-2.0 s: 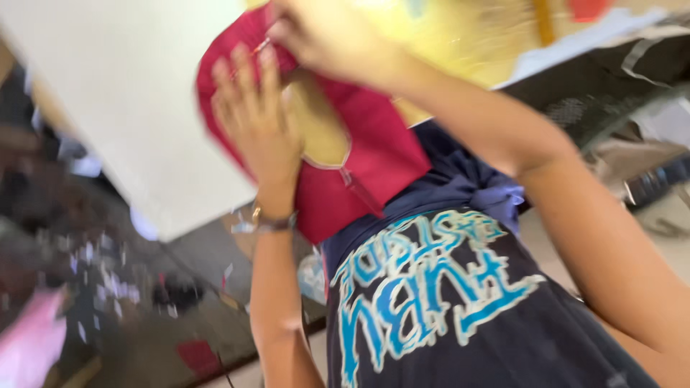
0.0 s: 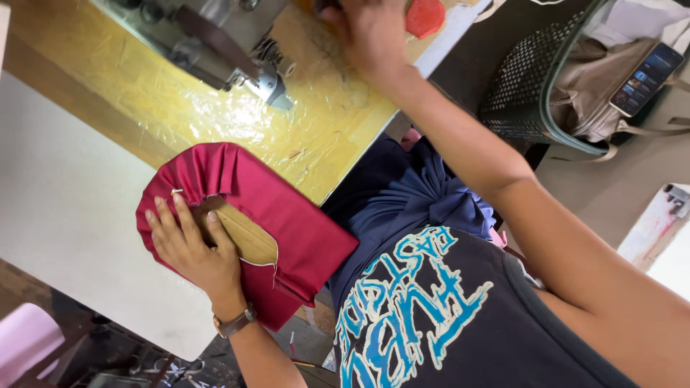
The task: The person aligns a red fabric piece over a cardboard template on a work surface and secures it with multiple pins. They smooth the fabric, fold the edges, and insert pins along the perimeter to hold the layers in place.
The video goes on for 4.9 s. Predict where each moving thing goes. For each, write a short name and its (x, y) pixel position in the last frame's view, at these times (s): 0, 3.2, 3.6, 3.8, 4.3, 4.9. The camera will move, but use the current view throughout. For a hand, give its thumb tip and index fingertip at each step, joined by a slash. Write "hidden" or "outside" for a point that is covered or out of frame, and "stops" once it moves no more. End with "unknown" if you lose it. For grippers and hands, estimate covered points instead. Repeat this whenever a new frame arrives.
left hand: (206, 213)/(175, 196) (210, 216)/(181, 197) (209, 218)/(181, 199) (205, 222)/(177, 202) (207, 220)/(178, 201) (209, 221)/(183, 208)

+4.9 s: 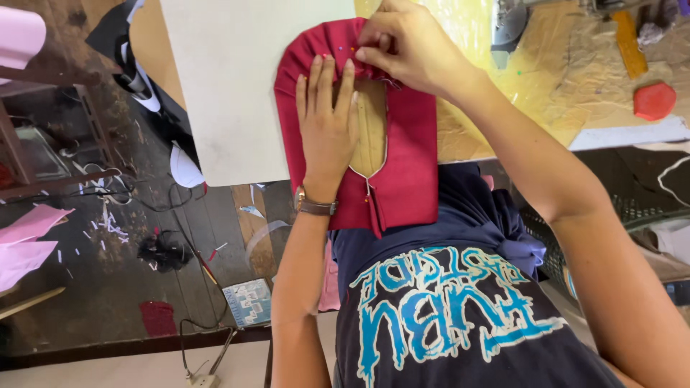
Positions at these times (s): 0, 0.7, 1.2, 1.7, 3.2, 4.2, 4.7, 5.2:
left hand: (354, 96)/(352, 66) (343, 93)/(344, 62) (341, 101)/(349, 64) (343, 95)/(342, 66) (323, 137)/(285, 114) (334, 139)/(285, 116) (341, 144)/(326, 116) (293, 145)/(292, 139)
right hand: (362, 53)/(367, 51) (358, 50)/(364, 49) (372, 45)/(386, 60) unknown

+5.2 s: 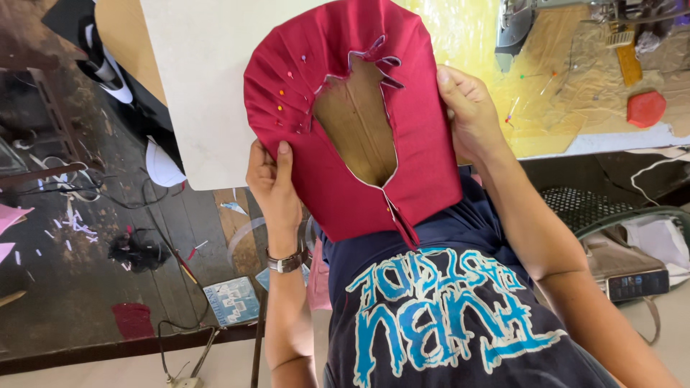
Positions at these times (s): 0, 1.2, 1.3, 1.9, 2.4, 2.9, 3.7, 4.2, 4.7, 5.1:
red fabric pinned over a cardboard template: (351, 119) (327, 193) (324, 203) (463, 158) (376, 150) (231, 102) (233, 115) (230, 121) (104, 88) (56, 176)
left hand: (283, 143)/(282, 136) (241, 226)/(233, 214) (225, 269)/(245, 239) (389, 265)/(369, 203) (248, 154)/(223, 136) (180, 188)/(121, 180) (154, 180)/(91, 178) (130, 191)/(76, 182) outside outside
right hand: (439, 73)/(424, 91) (382, 103)/(385, 93) (397, 107)/(382, 89) outside/(480, 307) (528, 33)/(343, 17) (340, 60)/(317, 4) (347, 87)/(330, 19) (351, 92)/(330, 21) (282, 45)/outside (164, 105)/outside

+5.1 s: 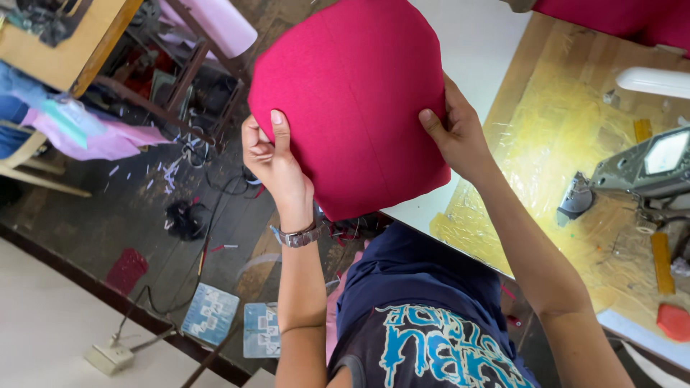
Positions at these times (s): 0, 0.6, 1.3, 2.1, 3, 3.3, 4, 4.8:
red fabric pinned over a cardboard template: (350, 108) (337, 143) (349, 141) (370, 142) (369, 152) (369, 150) (369, 146) (376, 136)
left hand: (276, 115)/(274, 125) (267, 150)/(267, 151) (300, 162)/(284, 149) (324, 161)/(310, 151) (319, 166)/(305, 152) (324, 167)/(308, 154) (333, 174)/(308, 159) (350, 169)/(335, 161)
right hand: (423, 107)/(423, 64) (400, 137)/(412, 92) (378, 173)/(384, 142) (388, 170)/(394, 156) (386, 187)/(389, 182) (398, 174)/(407, 158) (397, 167)/(406, 154) (388, 173)/(438, 190)

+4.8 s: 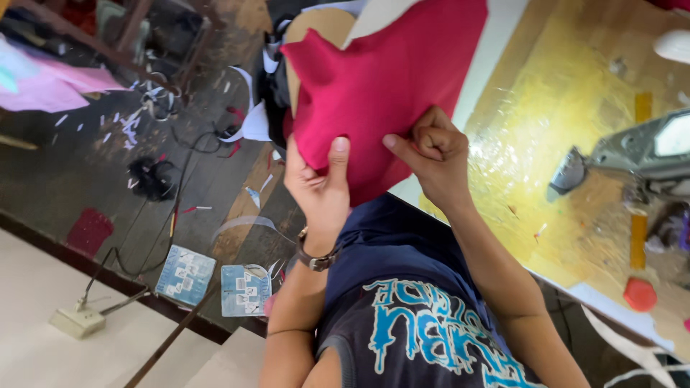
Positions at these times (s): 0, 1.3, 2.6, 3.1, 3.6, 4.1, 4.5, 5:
red fabric pinned over a cardboard template: (375, 97) (387, 106) (197, 114) (265, 106) (345, 120) (390, 122) (387, 129) (396, 134)
left hand: (344, 136)/(327, 126) (336, 147)/(324, 122) (138, 155)/(122, 148) (205, 132)/(188, 130) (281, 132)/(265, 117) (324, 130)/(285, 104) (316, 128)/(310, 117) (333, 122)/(319, 112)
right hand: (385, 141)/(441, 163) (422, 106)/(457, 149) unknown

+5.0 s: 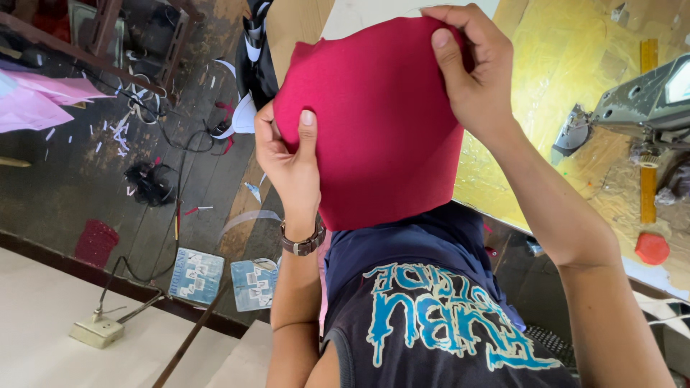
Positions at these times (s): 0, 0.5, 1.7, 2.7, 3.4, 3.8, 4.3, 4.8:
red fabric pinned over a cardboard template: (374, 121) (354, 117) (359, 137) (350, 137) (178, 70) (76, 85) (166, 76) (241, 65)
left hand: (306, 115)/(290, 105) (281, 115)/(276, 119) (304, 122)/(296, 121) (286, 129)/(276, 126) (63, 117)/outside outside (40, 112)/outside (144, 84)/(84, 70)
right hand: (438, 29)/(425, 14) (458, 67)/(449, 67) (417, 147)/(418, 152) (463, 176)/(458, 178) (465, 168)/(459, 164) stops

